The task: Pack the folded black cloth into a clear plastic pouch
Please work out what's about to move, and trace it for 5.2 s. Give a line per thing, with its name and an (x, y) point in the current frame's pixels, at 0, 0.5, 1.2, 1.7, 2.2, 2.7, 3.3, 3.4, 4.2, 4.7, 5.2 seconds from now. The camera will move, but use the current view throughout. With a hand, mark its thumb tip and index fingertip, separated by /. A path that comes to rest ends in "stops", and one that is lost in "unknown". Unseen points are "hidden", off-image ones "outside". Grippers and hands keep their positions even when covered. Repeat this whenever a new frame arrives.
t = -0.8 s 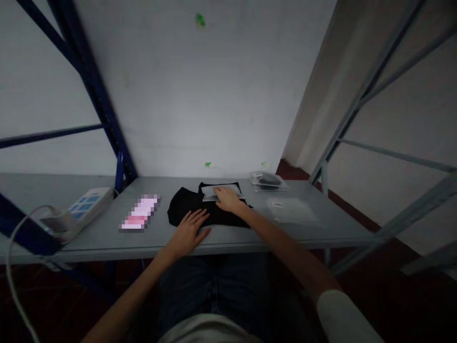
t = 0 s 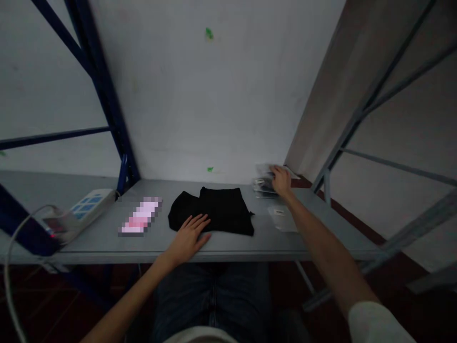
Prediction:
clear plastic pouch with black cloth inside: (275, 171) (266, 185) (266, 185) (268, 181) stops
left hand: (210, 236)/(212, 221) (210, 236)/(212, 221) (210, 233)/(211, 222) (204, 188)/(202, 188) (203, 187)/(206, 183) (202, 190)/(203, 184) (191, 210)/(198, 206) (185, 204)/(190, 200) (173, 209)/(183, 206) (173, 225)/(178, 227) (176, 220)/(175, 220)
right hand: (274, 179)/(269, 169) (266, 190)/(263, 180) (261, 193)/(264, 183) (239, 190)/(236, 184) (238, 194)/(239, 189) (241, 192)/(240, 190) (252, 218)/(244, 210) (254, 219)/(246, 210) (255, 233)/(249, 231) (257, 227)/(252, 226) (258, 223)/(253, 222)

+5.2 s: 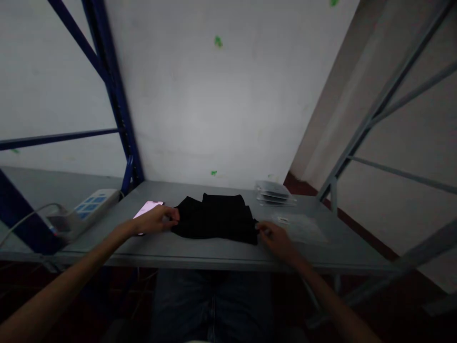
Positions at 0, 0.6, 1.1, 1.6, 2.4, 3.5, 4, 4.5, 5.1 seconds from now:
black cloth garment: (218, 222) (217, 221) (216, 220) (220, 215) (219, 218) (233, 221) (230, 219) (226, 213) (227, 213)
left hand: (178, 224)/(177, 224) (184, 209)/(181, 205) (184, 206)/(179, 201) (220, 195)/(213, 188) (207, 222)/(206, 209) (223, 223)/(224, 211) (214, 219)/(217, 213) (211, 219)/(211, 214) (213, 221)/(214, 211)
right hand: (261, 231)/(257, 230) (253, 209)/(251, 210) (194, 218)/(203, 202) (222, 213)/(228, 201) (225, 219)/(225, 208) (243, 213)/(241, 215) (240, 216)/(239, 211) (286, 241)/(283, 235) (269, 220)/(265, 219)

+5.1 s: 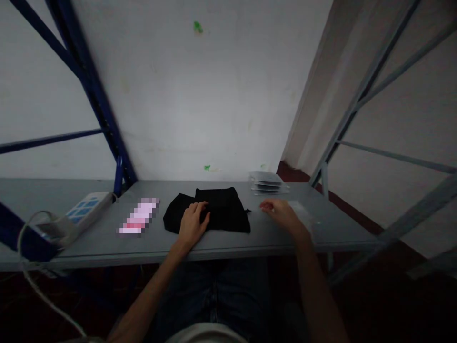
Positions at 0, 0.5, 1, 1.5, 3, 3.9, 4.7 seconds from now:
clear plastic pouch with white label: (291, 217) (248, 228) (234, 228) (214, 215) (212, 219) (203, 210) (188, 201)
left hand: (209, 214)/(209, 204) (217, 228)/(218, 226) (210, 220)/(213, 219) (182, 205)/(182, 207) (197, 215)/(200, 218) (188, 212)/(194, 212) (169, 205)/(180, 196)
right hand: (263, 208)/(259, 208) (218, 226)/(217, 224) (225, 215)/(225, 216) (247, 200)/(243, 197) (230, 217)/(225, 213) (206, 220)/(207, 219) (236, 200)/(230, 201)

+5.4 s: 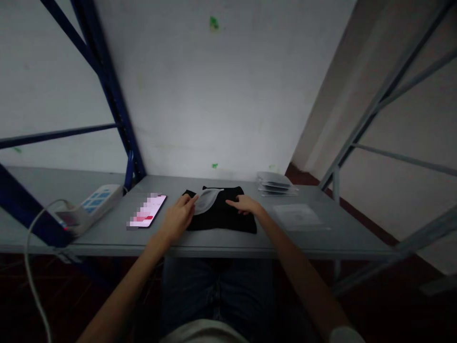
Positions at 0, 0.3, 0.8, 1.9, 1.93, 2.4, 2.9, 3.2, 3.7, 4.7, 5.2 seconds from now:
black cloth garment: (226, 203) (227, 203) (226, 203) (223, 203) (222, 204) (219, 208) (216, 208) (211, 202) (214, 204) stops
clear plastic pouch with white label: (206, 200) (205, 200) (206, 197) (198, 200) (198, 200) (197, 207) (198, 206) (204, 203) (211, 204) (208, 204) (213, 204)
left hand: (193, 206)/(199, 196) (193, 210)/(200, 198) (192, 207)/(201, 196) (208, 214)/(213, 198) (208, 214)/(213, 198) (211, 216)/(208, 198) (208, 214)/(212, 201) (213, 216)/(219, 202) (200, 213)/(207, 204) (216, 217)/(219, 217) (202, 212)/(205, 213)
right hand: (226, 202)/(234, 204) (226, 206)/(234, 206) (225, 205)/(230, 200) (222, 199)/(228, 192) (222, 199)/(228, 192) (221, 203)/(223, 202) (216, 204)/(218, 202) (211, 198)/(213, 196) (235, 212)/(231, 207) (225, 216)/(221, 218) (237, 210)/(234, 212)

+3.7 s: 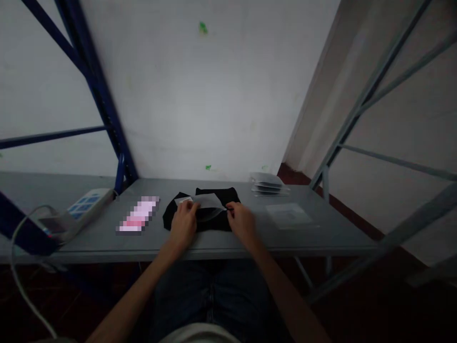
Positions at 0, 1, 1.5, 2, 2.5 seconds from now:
left hand: (193, 215)/(200, 206) (209, 219)/(212, 218) (195, 214)/(198, 215) (190, 215)/(185, 220) (196, 207)/(193, 204)
right hand: (228, 213)/(224, 208) (218, 217)/(214, 219) (230, 211)/(227, 213) (241, 212)/(235, 212) (229, 203)/(231, 208)

